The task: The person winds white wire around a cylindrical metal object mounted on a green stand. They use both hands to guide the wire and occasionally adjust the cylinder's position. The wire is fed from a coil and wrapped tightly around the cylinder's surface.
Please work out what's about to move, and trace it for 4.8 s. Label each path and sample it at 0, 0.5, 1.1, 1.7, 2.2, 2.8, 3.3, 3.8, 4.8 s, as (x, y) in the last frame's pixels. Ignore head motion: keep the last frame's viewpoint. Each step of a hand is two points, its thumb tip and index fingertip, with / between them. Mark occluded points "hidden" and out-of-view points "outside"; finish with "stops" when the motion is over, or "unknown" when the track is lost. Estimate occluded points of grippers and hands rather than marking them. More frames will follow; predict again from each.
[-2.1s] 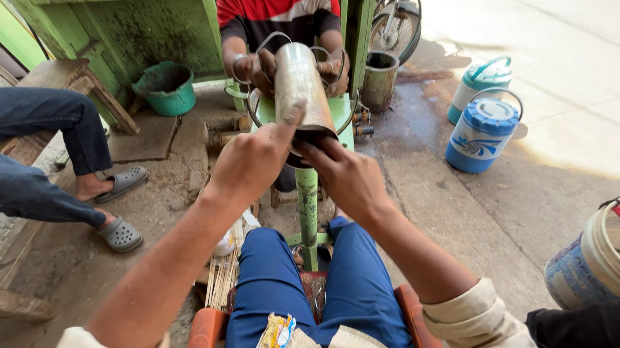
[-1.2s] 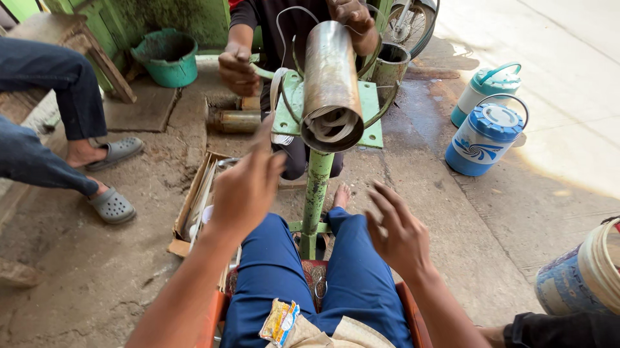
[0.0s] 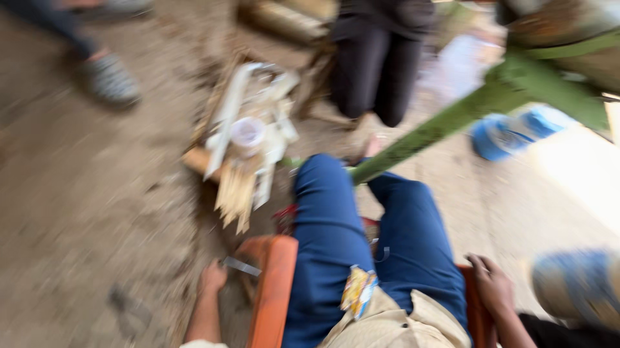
metal cylinder (motor stator): (567, 24) (567, 24) (567, 24) (567, 24) (613, 44) (601, 50) outside outside outside
long wooden stick: hidden hidden hidden outside (567, 247) outside outside outside outside
left hand: (233, 258)/(223, 246) (242, 248)/(238, 234) (280, 251)/(284, 246) (554, 162)/outside outside (590, 91)/outside (600, 81)/outside (606, 75)/outside (504, 294)/(534, 277)
right hand: (473, 258)/(471, 256) (473, 262)/(473, 260) (444, 278)/(449, 265) outside outside outside outside outside outside

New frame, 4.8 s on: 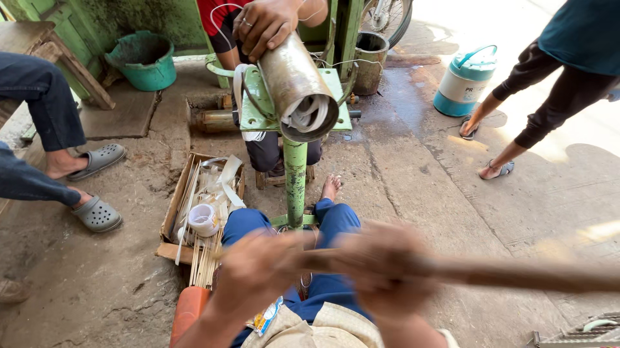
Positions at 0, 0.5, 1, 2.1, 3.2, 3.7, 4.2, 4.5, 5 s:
metal cylinder (motor stator): (296, 82) (296, 82) (296, 82) (296, 82) (296, 82) (301, 73) (295, 64) stops
long wooden stick: (436, 269) (131, 300) hidden hidden hidden hidden hidden hidden hidden
left hand: (304, 262)/(307, 242) (154, 313)/(139, 314) (184, 252)/(170, 243) (246, 91)/(203, 56) (298, 132)/(286, 113) (301, 128)/(298, 77) (289, 123)/(287, 78) (295, 127)/(291, 103) (295, 151)/(300, 113)
right hand: (437, 263)/(392, 275) (336, 239)/(338, 215) (343, 135)/(343, 110) (418, 199)/(422, 190) (338, 145)/(333, 129) (316, 144)/(316, 117) (315, 136)/(306, 106) (309, 144)/(304, 111) (322, 136)/(329, 109)

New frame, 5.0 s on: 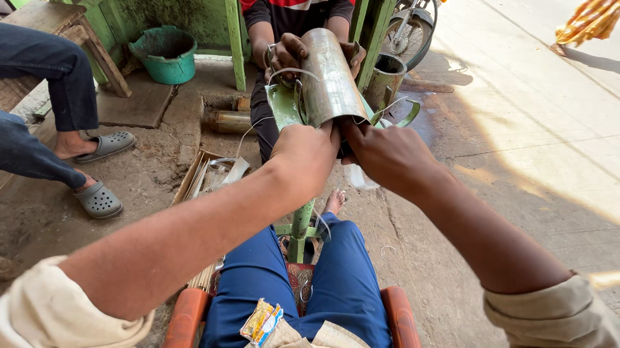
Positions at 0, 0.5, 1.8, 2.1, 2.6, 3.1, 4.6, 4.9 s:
left hand: (315, 165)/(325, 129) (316, 151)/(317, 144) (321, 146)/(327, 130) (319, 152)/(322, 142) (304, 155)/(314, 135) (294, 147)/(293, 133) (285, 329)/(281, 317) (278, 339)/(273, 327)
right hand: (345, 154)/(355, 128) (361, 157)/(341, 126) (351, 147)/(349, 128) (360, 149)/(346, 132) (355, 150)/(338, 131) (350, 151)/(334, 124) (312, 304)/(313, 299) (303, 303)/(311, 302)

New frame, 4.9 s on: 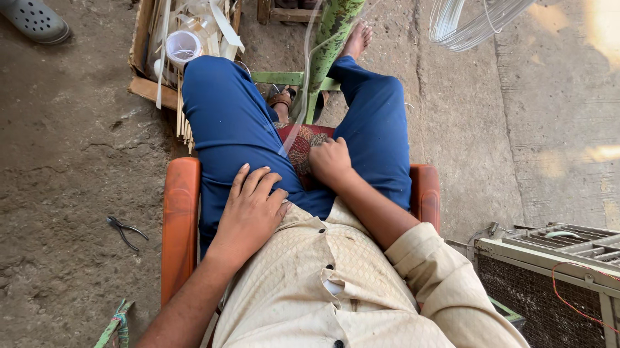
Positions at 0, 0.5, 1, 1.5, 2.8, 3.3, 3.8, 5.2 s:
thin metal pick tool: hidden hidden hidden (317, 170) (351, 127) (363, 114) outside hidden
left hand: (288, 207)/(282, 194) (290, 208)/(285, 193) (291, 204)/(288, 186) (320, 185)/(314, 161) (368, 106)/(376, 81) outside outside outside
right hand: (312, 162)/(321, 161) (304, 166)/(300, 159) (300, 164)/(300, 164) (328, 168)/(335, 159) (361, 144)/(364, 137) (374, 131)/(376, 126) outside outside

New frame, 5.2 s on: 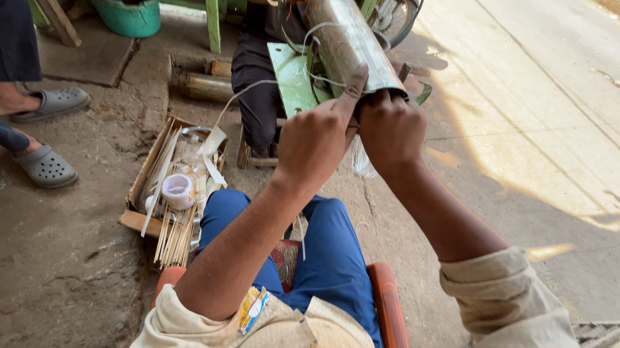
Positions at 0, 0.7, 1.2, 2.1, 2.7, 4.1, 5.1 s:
metal cylinder (motor stator): (356, 53) (357, 55) (360, 56) (357, 58) (360, 58) (345, 59) (335, 56)
thin metal pick tool: hidden hidden (365, 177) hidden hidden (350, 106) hidden
left hand: (361, 117)/(356, 65) (355, 116)/(356, 67) (370, 170)/(367, 116) (349, 121)/(348, 72) (351, 120)/(349, 69) (329, 122)/(322, 77) (324, 127)/(318, 78)
right hand: (370, 114)/(372, 117) (364, 141)/(364, 97) (371, 181)/(372, 163) (373, 123)/(376, 120) (369, 115)/(370, 111) (351, 128)/(356, 123) (327, 117)/(328, 101)

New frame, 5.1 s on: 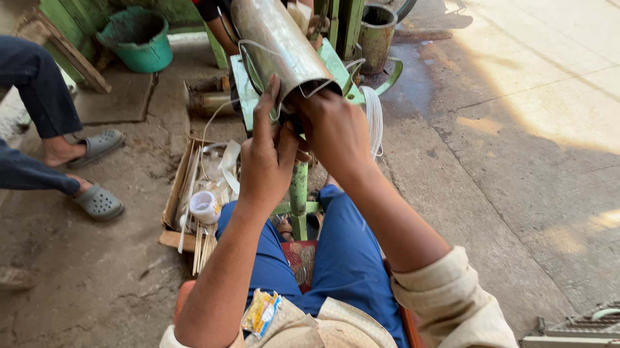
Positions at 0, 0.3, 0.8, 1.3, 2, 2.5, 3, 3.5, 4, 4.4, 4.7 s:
metal cylinder (motor stator): (284, 53) (286, 54) (285, 52) (287, 55) (282, 51) (282, 47) (291, 50) (298, 52) (304, 51) (314, 43) (310, 33)
left hand: (292, 127)/(270, 81) (289, 125)/(268, 77) (289, 125)/(266, 78) (286, 125)/(266, 81) (295, 123)/(269, 79) (293, 122)/(271, 77) (288, 125)/(285, 70) (318, 140)/(310, 99) (305, 130)/(313, 100) (348, 114)/(341, 97) (381, 84)/(372, 70)
right hand: (298, 115)/(294, 99) (299, 140)/(291, 104) (301, 143)/(291, 104) (302, 142)/(290, 102) (305, 131)/(303, 120) (303, 121)/(299, 107) (311, 134)/(297, 101) (343, 228)/(338, 208) (368, 237)/(367, 224) (374, 232)/(371, 220) (373, 232)/(371, 220)

